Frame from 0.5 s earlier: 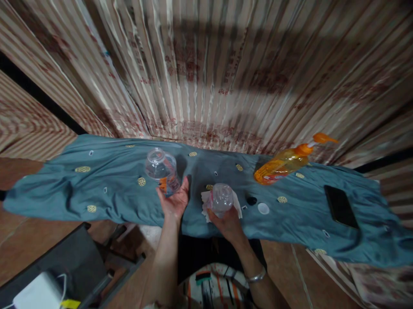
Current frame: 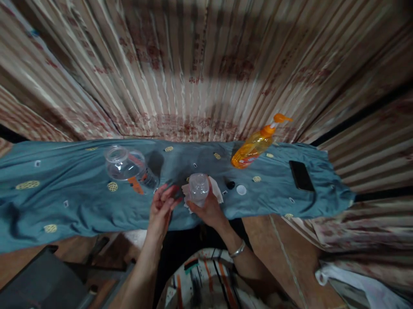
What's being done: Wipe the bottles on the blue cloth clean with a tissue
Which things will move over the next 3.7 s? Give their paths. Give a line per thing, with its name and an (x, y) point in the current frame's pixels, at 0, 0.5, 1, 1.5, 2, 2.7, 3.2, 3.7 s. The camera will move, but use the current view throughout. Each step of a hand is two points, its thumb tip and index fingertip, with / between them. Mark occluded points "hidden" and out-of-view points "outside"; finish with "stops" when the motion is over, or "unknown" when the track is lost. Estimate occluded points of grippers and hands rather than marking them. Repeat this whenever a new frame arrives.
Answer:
black bottle cap: (230, 185) (230, 185) (226, 179) (200, 178) stops
right hand: (188, 202)/(202, 176) (221, 196)/(231, 175) (225, 185)/(220, 175) (205, 184)/(193, 185) (200, 184)/(196, 184) (196, 190)/(201, 190) (200, 190)/(201, 189) (201, 186)/(201, 187)

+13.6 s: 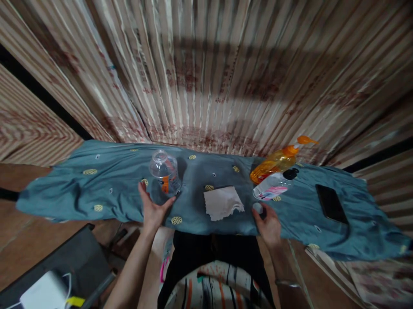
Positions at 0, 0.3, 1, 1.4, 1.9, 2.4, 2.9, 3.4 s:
tall clear bottle with orange and silver label: (166, 173) (166, 171) (200, 189) (204, 191) (206, 192) (207, 192) (207, 191) (199, 188)
white bottle cap: (257, 209) (239, 206) (225, 186) (227, 190) (229, 190) (229, 192) (229, 191) (215, 183)
left hand: (176, 196)/(140, 181) (173, 178)/(166, 172) (195, 196)/(187, 183) (198, 197)/(190, 183) (200, 198)/(191, 184) (200, 198)/(192, 183) (200, 198)/(191, 183) (195, 194)/(186, 181)
right hand: (255, 207)/(256, 204) (236, 209)/(238, 200) (222, 195)/(221, 174) (230, 198)/(218, 183) (222, 198)/(227, 189) (225, 200)/(223, 182) (224, 198)/(221, 185) (225, 193)/(223, 177)

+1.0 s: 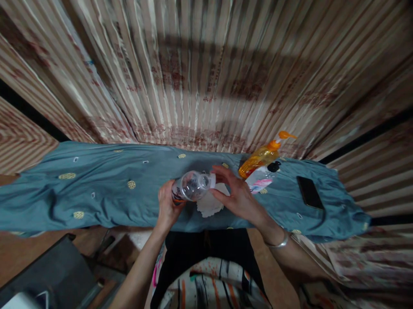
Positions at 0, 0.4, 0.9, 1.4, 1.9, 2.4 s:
right hand: (210, 190)/(209, 170) (218, 193)/(206, 179) (211, 193)/(215, 185) (213, 195)/(211, 178) (213, 193)/(209, 181) (214, 189)/(211, 173)

